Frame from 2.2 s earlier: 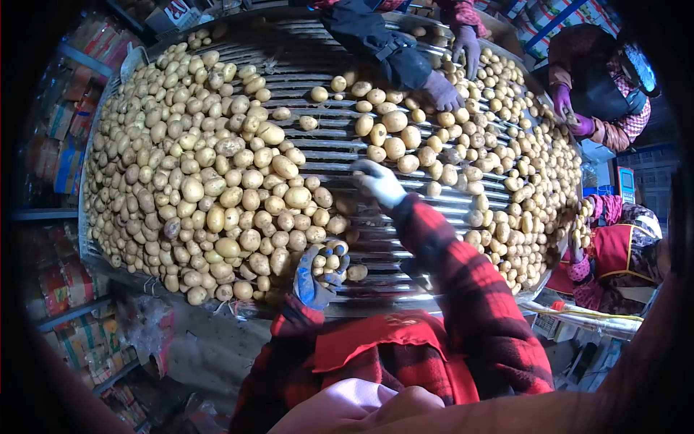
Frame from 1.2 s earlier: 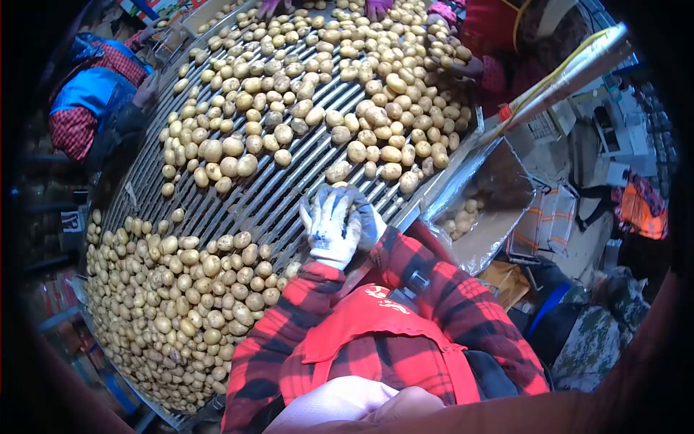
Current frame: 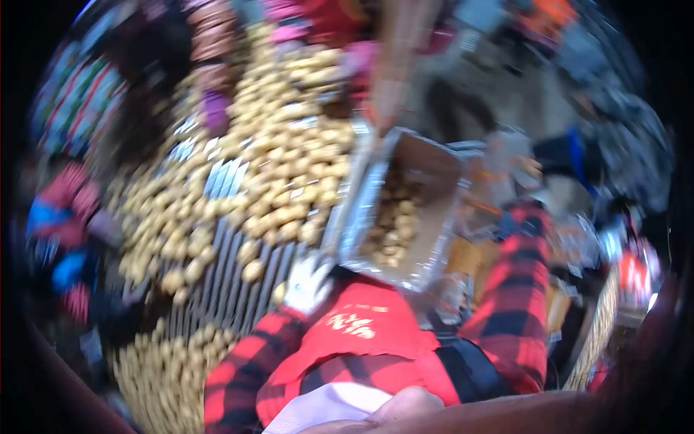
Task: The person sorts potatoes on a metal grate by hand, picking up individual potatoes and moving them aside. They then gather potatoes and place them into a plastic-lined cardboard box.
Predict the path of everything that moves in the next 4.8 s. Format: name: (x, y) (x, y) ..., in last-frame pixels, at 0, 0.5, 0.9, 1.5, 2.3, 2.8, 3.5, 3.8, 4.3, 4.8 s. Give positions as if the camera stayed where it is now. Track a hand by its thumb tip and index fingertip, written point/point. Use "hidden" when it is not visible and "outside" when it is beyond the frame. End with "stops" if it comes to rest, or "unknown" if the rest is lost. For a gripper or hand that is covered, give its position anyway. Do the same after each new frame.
left hand: (329, 282)/(333, 262) (286, 291)/(281, 274) (180, 281)/(170, 270) (184, 276)/(179, 266) (356, 258)/(349, 223) (210, 308)/(195, 304) (208, 220)/(192, 216) (217, 204)/(210, 190) (177, 211)/(159, 209) (210, 267)/(199, 258)
right hand: (512, 174)/(518, 168) (271, 241)/(262, 230) (169, 263)/(158, 250) (195, 269)/(197, 261) (385, 214)/(385, 201) (279, 312)/(261, 311) (227, 229)/(217, 223) (223, 158)/(216, 154) (286, 270)/(262, 262) (216, 236)/(194, 233)

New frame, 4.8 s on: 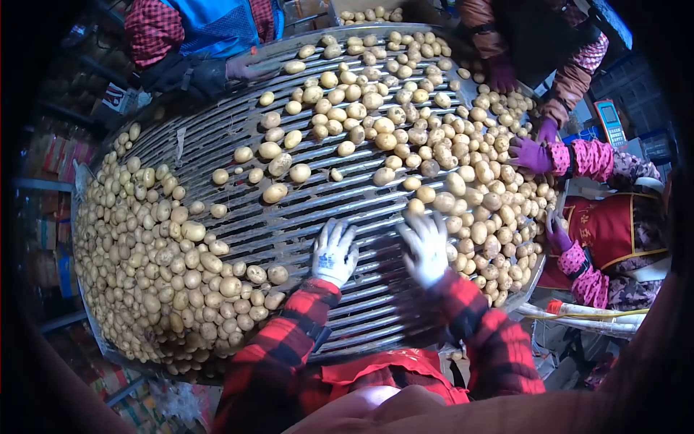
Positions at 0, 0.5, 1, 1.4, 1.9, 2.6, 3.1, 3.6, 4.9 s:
small yellow potato: hidden hidden hidden hidden hidden (405, 301) (436, 349) (433, 344) hidden
left hand: (354, 247)/(354, 229) (355, 247)/(355, 229) (354, 246)/(355, 228) (365, 209)/(367, 191) (382, 121)/(382, 112) (396, 307)/(403, 281) (466, 214)/(473, 194) (432, 203)/(442, 183) (349, 369)/(354, 348)
right hand: (408, 252)/(401, 229) (411, 124)/(408, 102) (374, 194)/(375, 182) (403, 267)/(395, 262) (406, 287)/(391, 278) (407, 310)/(397, 284) (441, 350)/(433, 336) (433, 349)/(426, 332) (500, 352)/(510, 344)

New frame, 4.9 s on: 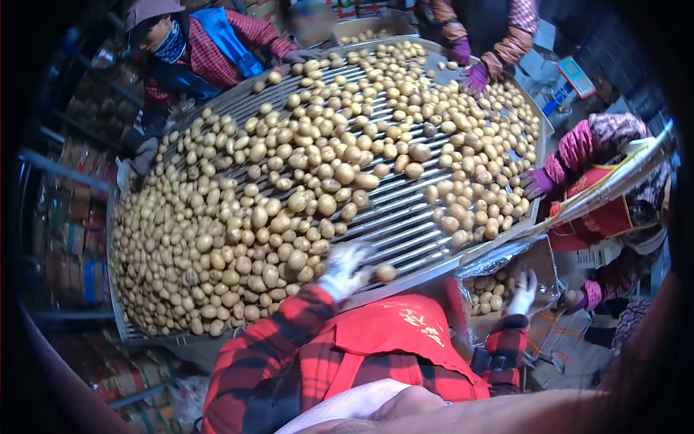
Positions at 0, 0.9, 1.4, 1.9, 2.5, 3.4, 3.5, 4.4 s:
left hand: (370, 275)/(372, 250) (225, 294)/(212, 286) (202, 311)/(197, 309) (247, 227)/(246, 218) (272, 264)/(261, 246) (354, 210)/(343, 181) (360, 221)/(352, 197) (323, 225)/(322, 216)
right hand: (522, 274)/(531, 269) (291, 268)/(269, 251) (203, 290)/(201, 283) (268, 223)/(263, 217) (347, 292)/(341, 263) (353, 223)/(355, 205) (359, 232)/(353, 208) (304, 189)/(308, 174)

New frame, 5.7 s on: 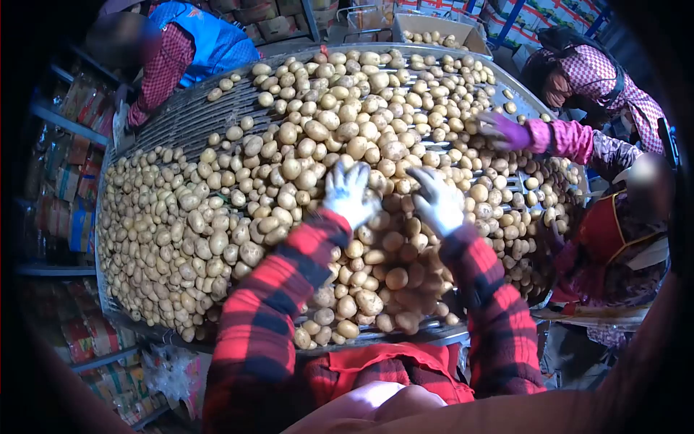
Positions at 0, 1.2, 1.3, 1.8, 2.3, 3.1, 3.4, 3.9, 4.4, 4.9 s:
pair of round potatoes: hidden (440, 247) (447, 280) hidden hidden hidden hidden hidden hidden hidden
left hand: (373, 197)/(364, 164) (394, 195)/(396, 179) (391, 218)/(399, 197) (384, 310)/(391, 287) (349, 247)/(353, 222) (382, 244)/(383, 216) (386, 267)/(389, 247) (383, 263)/(384, 246) (349, 127)/(344, 103) (394, 189)/(394, 168)
right hand: (413, 196)/(411, 170) (456, 237)/(432, 217) (456, 281)/(443, 252) (518, 336)/(532, 332) (365, 218)/(356, 198) (451, 235)/(461, 211) (415, 207)/(416, 179) (332, 150)/(324, 142) (426, 206)/(413, 201) (419, 209)/(402, 194)

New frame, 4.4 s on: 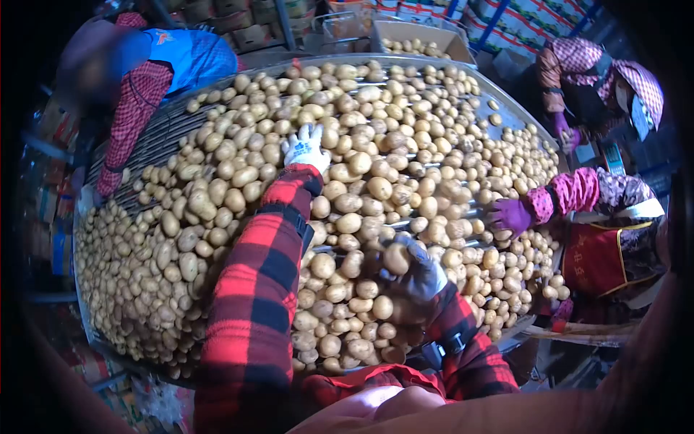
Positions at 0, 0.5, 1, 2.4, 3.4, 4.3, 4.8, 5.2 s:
handful of medium potatoes: (397, 258) (393, 263) (447, 274) (422, 229) (478, 417) (474, 386) hidden hidden
large oval potato: hidden hidden hidden (376, 187) (406, 349) (449, 362) (500, 396) hidden
left hand: (325, 153)/(319, 125) (376, 228)/(376, 203) (432, 255)/(435, 231) (392, 205)/(394, 188) (405, 334)/(415, 338) (454, 358)/(454, 352) (473, 378)/(476, 372) (451, 367)/(458, 363)
right hand: (413, 246)/(398, 239) (405, 249)/(385, 231) (450, 262)/(440, 241) (447, 217)/(427, 208) (496, 421)/(491, 405) (485, 381)/(489, 374) (511, 395)/(507, 383) (513, 394)/(513, 396)

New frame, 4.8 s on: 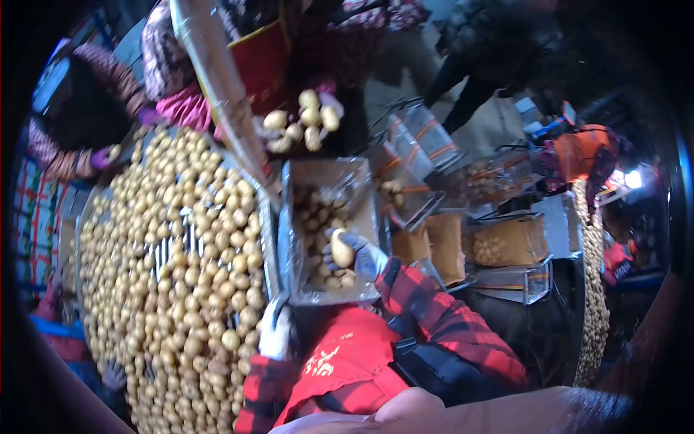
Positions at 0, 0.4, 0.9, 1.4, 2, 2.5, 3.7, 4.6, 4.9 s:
handful of round potatoes: hidden hidden hidden hidden hidden (163, 352) (215, 422) hidden hidden
long pale potato: hidden hidden hidden hidden hidden hidden hidden (192, 384) (240, 343)
oblong yellow potato: hidden hidden hidden hidden hidden hidden hidden (203, 410) (233, 372)
left hand: (285, 310)/(286, 297) (279, 323)/(280, 310) (272, 378)/(269, 361) (267, 413)/(258, 402) (245, 420)/(237, 412) outside (178, 418)/(168, 416) (189, 395)/(194, 374) (216, 360)/(228, 336)
right hand: (341, 234)/(329, 233) (385, 184)/(395, 178) (275, 351)/(251, 345) (225, 382)/(210, 379) (181, 376)/(163, 376) (150, 353)/(151, 349) (195, 408)/(207, 419) (281, 256)/(279, 241) (252, 350)/(226, 334)

